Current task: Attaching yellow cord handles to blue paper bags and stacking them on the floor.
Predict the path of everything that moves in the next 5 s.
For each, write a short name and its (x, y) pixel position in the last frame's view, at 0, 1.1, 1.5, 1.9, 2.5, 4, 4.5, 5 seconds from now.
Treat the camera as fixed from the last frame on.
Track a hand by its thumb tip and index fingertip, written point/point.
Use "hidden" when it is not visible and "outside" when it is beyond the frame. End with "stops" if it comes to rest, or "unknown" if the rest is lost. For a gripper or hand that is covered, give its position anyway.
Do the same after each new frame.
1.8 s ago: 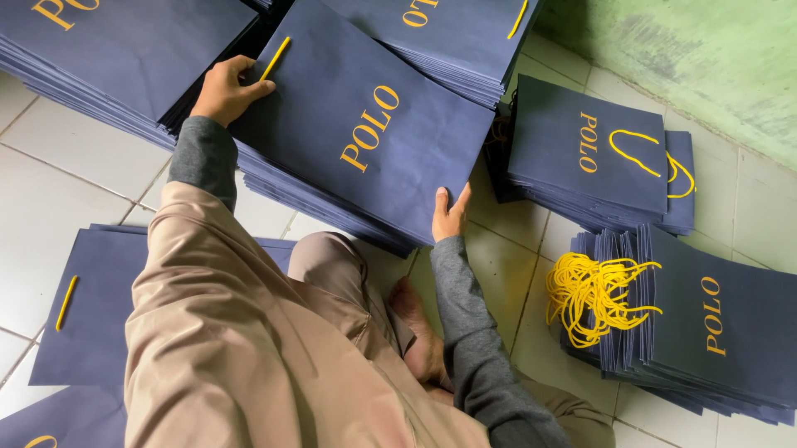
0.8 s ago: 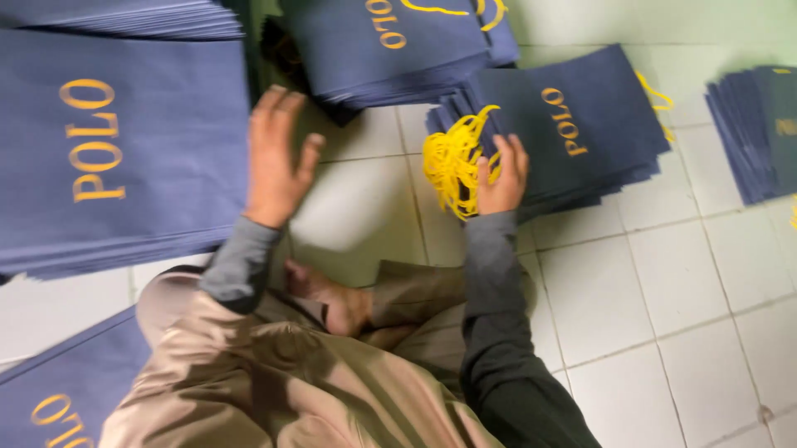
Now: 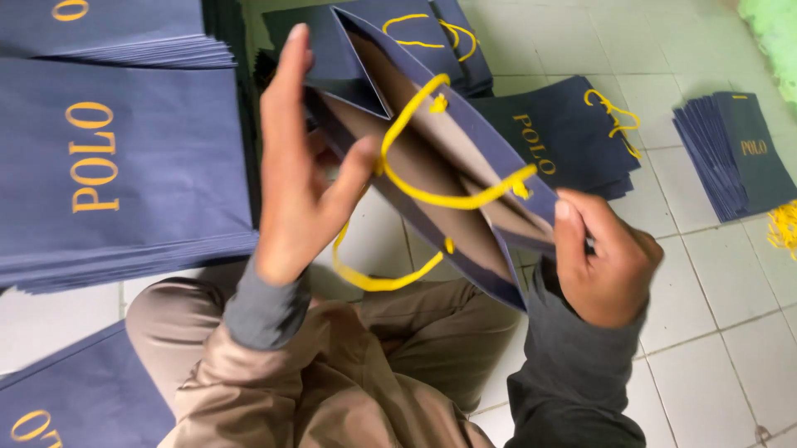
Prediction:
blue POLO paper bag with yellow handles: (430, 168) (324, 199) (348, 228) (352, 228) (365, 251) (323, 206) (89, 167) (81, 169)
left hand: (372, 142)/(305, 43) (313, 212)/(302, 171) (305, 222)/(289, 183) (301, 228)/(286, 190) (319, 243)/(309, 200) (110, 168)/(110, 83) outside outside
right hand: (567, 204)/(548, 195) (344, 230)/(317, 209) (397, 220)/(379, 217) (390, 265)/(388, 266) (356, 206)/(349, 219) (409, 182)/(393, 165) (237, 169)/(258, 132) (221, 182)/(247, 145)

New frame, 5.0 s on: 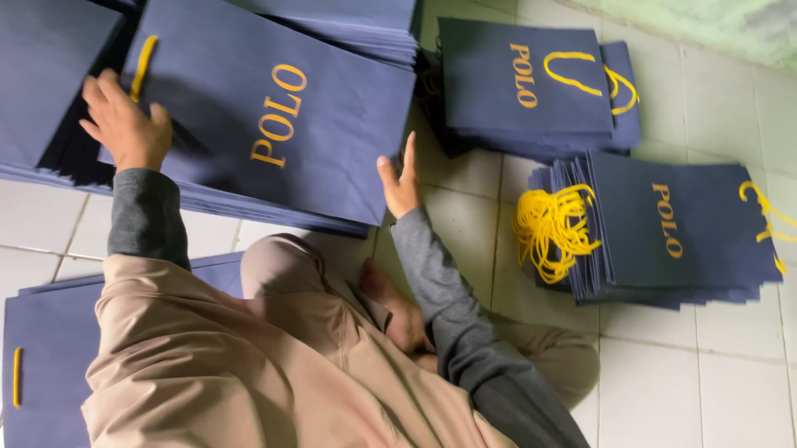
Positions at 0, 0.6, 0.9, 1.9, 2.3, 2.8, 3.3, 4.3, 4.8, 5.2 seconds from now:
blue POLO paper bag with yellow handles: (675, 221) (675, 221) (699, 224) (582, 270) (581, 311) (552, 310) (553, 306) (553, 342) (575, 337) (582, 370)
left hand: (149, 112)/(114, 76) (534, 225)/(545, 201) (548, 225)/(550, 206) (439, 153)/(448, 135) (472, 222)/(445, 189) (460, 255)/(481, 232) (456, 252)/(475, 224) (463, 262)/(486, 234) (461, 265)/(487, 234) (470, 271)/(498, 241)
right hand: (382, 162)/(412, 135) (583, 252)/(617, 239) (581, 248)/(595, 240) (569, 299)/(585, 301) (566, 339)/(599, 304) (489, 276)/(475, 266) (563, 320)/(532, 308) (534, 270)/(534, 265) (572, 292)/(569, 295) (538, 280)/(537, 275)

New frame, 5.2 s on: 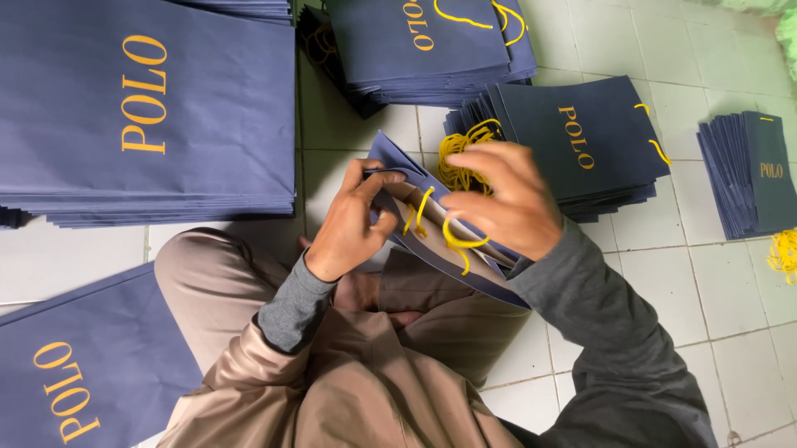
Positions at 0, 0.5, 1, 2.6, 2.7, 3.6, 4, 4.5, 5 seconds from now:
blue POLO paper bag with yellow handles: (442, 224) (446, 229) (468, 182) (180, 8) outside (135, 83) (126, 73) (161, 93) (161, 93)
blue POLO paper bag with yellow handles: (580, 137) (580, 137) (580, 137) (580, 137) (580, 137) (580, 137) (580, 137) (580, 137) (529, 155)
left hand: (382, 215)/(403, 179) (389, 209)/(411, 176) (296, 145)/(356, 87) outside unknown
right hand: (445, 205)/(443, 201) (431, 206)/(426, 200) (453, 152)/(443, 126) (338, 79)/(365, 38) (328, 49)/(341, 20) (279, 103)/(300, 68) (267, 104)/(302, 67) (514, 160)/(535, 148) (504, 207)/(516, 195)

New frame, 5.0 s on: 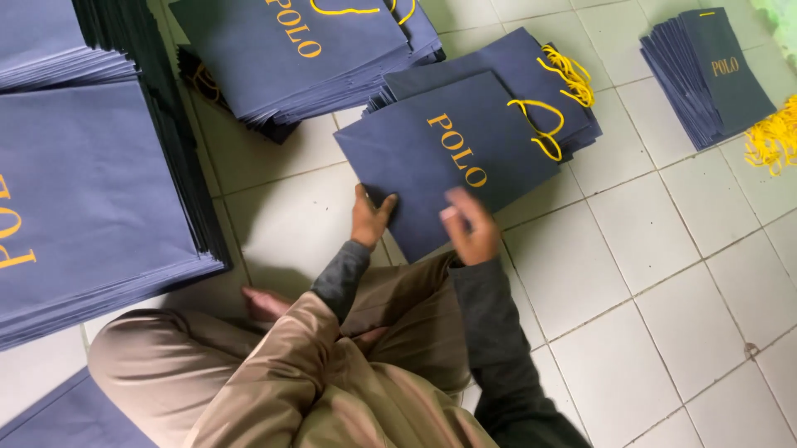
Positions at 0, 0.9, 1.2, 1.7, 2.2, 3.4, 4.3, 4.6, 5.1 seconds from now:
blue POLO paper bag with yellow handles: (455, 156) (326, 241) (316, 269) (338, 265) (337, 271) (335, 269) (349, 272) (356, 270) (306, 154)
left hand: (395, 197)/(371, 188) (241, 206)/(177, 165) (257, 256)/(191, 213) (269, 294)/(259, 259) (263, 287)/(252, 253) (273, 288)/(265, 258) (265, 285)/(253, 252) (267, 265)/(257, 227) outside
right hand: (447, 216)/(457, 199) (397, 272)/(404, 257) (370, 322)/(363, 294) (318, 281)/(316, 279) (358, 267)/(337, 255) (300, 256)/(294, 261) (376, 255)/(391, 252) (367, 270)/(353, 263) (503, 241)/(490, 155)

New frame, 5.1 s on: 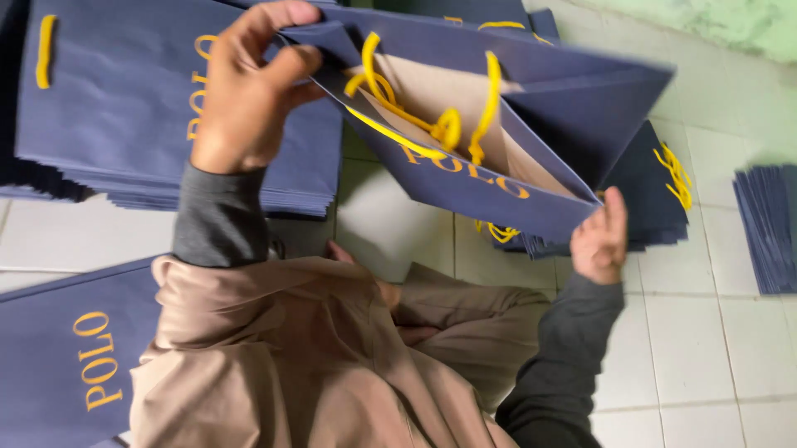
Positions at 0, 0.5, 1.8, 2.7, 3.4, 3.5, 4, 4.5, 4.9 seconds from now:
blue POLO paper bag with yellow handles: (479, 124) (258, 57) (203, 83) stops
blue POLO paper bag with yellow handles: (641, 187) (641, 187) (641, 187) (587, 195) (459, 213) (458, 215) (448, 233) (436, 216) (425, 223)
left hand: (309, 59)/(312, 17) (4, 64)/outside (473, 163)/(478, 132) (494, 273)/(505, 251) (392, 153)/(381, 137) (387, 160)/(383, 148) (397, 200)/(384, 174) (395, 210)/(399, 187) (384, 230)/(389, 192)
right hand: (601, 259)/(613, 188) (384, 121)/(397, 94) (572, 225)/(598, 223) (616, 230)/(634, 250) (496, 251)/(525, 226) (510, 254)/(549, 220) (524, 203)/(541, 180) (434, 246)/(433, 242) (417, 239)/(402, 220)

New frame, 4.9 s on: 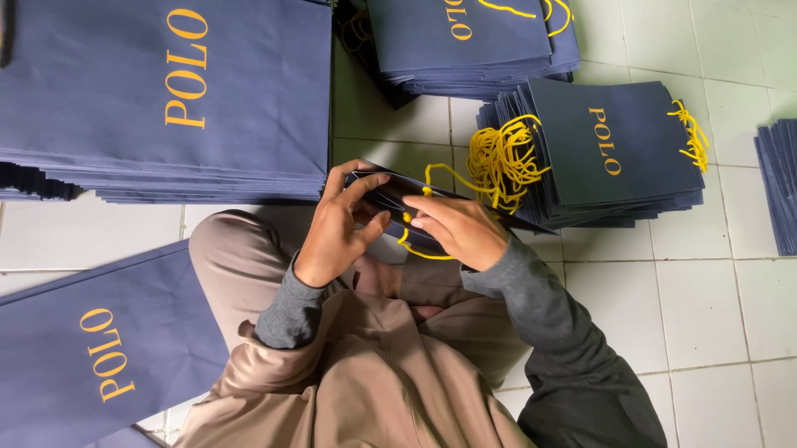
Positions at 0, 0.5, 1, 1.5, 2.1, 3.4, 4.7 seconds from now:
blue POLO paper bag with yellow handles: (436, 209) (430, 213) (428, 203) (435, 213) (446, 222) (478, 226) (170, 10)
left hand: (385, 216)/(387, 177) (380, 213)/(376, 166) (376, 214)/(376, 166) (387, 217)/(392, 169) (385, 216)/(396, 169) (428, 180)/(439, 143) outside
right hand: (419, 223)/(402, 204) (464, 196)/(459, 184) (475, 212)/(465, 204) (437, 179)/(428, 187) (502, 226)/(490, 220) (506, 237)/(500, 198) (381, 45)/(385, 44)

